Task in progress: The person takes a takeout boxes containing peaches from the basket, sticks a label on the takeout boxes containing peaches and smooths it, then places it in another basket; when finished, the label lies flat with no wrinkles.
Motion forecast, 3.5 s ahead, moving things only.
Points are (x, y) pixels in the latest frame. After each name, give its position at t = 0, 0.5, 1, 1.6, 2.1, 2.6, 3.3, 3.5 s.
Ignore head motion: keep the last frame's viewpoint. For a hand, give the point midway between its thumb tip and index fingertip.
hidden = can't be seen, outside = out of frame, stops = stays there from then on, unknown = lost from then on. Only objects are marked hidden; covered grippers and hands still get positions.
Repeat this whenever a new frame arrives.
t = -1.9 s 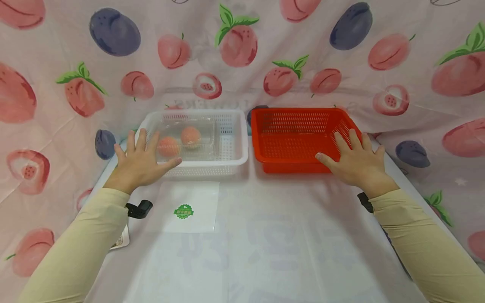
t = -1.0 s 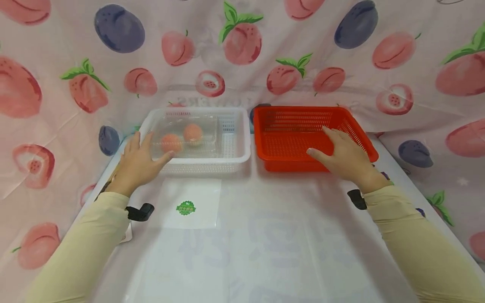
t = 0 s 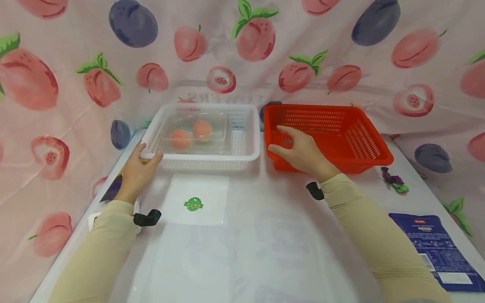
clear plastic box of peaches: (196, 133) (196, 133) (196, 133) (196, 133) (194, 133) (199, 129) (217, 107) (224, 106)
right hand: (274, 137) (238, 134) (222, 129) (220, 128) (217, 131) (221, 126) (244, 110) (253, 110)

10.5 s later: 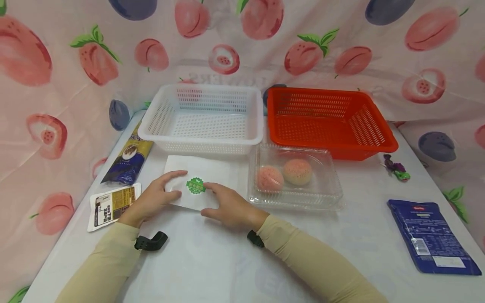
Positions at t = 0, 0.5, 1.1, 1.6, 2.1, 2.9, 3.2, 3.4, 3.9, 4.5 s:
round green label sticker: (196, 185) (194, 184) (199, 186) (203, 186) (202, 185) (225, 179) (245, 176) (265, 173) (296, 169) (295, 170)
right hand: (204, 196) (201, 185) (201, 184) (200, 185) (205, 188) (225, 181) (246, 177) (265, 174) (294, 169) (295, 170)

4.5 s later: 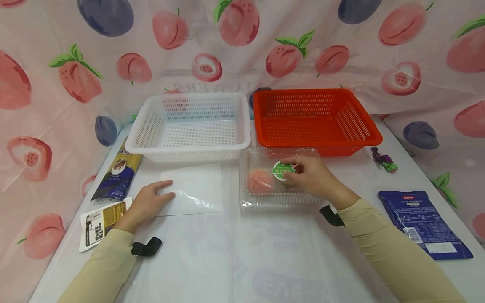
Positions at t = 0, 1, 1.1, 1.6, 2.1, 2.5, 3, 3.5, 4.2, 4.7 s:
right hand: (283, 170) (285, 168) (286, 168) (284, 168) (278, 173) (279, 174) (301, 165) (323, 166) (320, 173) (319, 177)

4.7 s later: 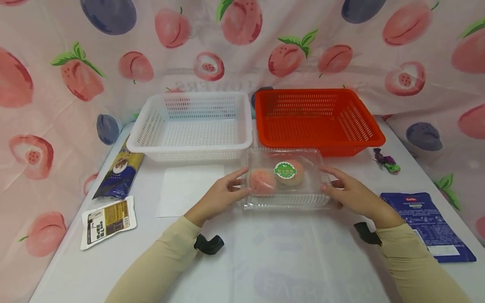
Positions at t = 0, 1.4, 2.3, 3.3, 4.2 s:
clear plastic box of peaches: (286, 178) (310, 152) (323, 113) (320, 114) (311, 117)
round green label sticker: (285, 171) (309, 143) (324, 104) (319, 107) (310, 112)
left hand: (252, 179) (269, 159) (271, 147) (274, 138) (273, 136)
right hand: (321, 177) (356, 157) (366, 114) (356, 112) (346, 113)

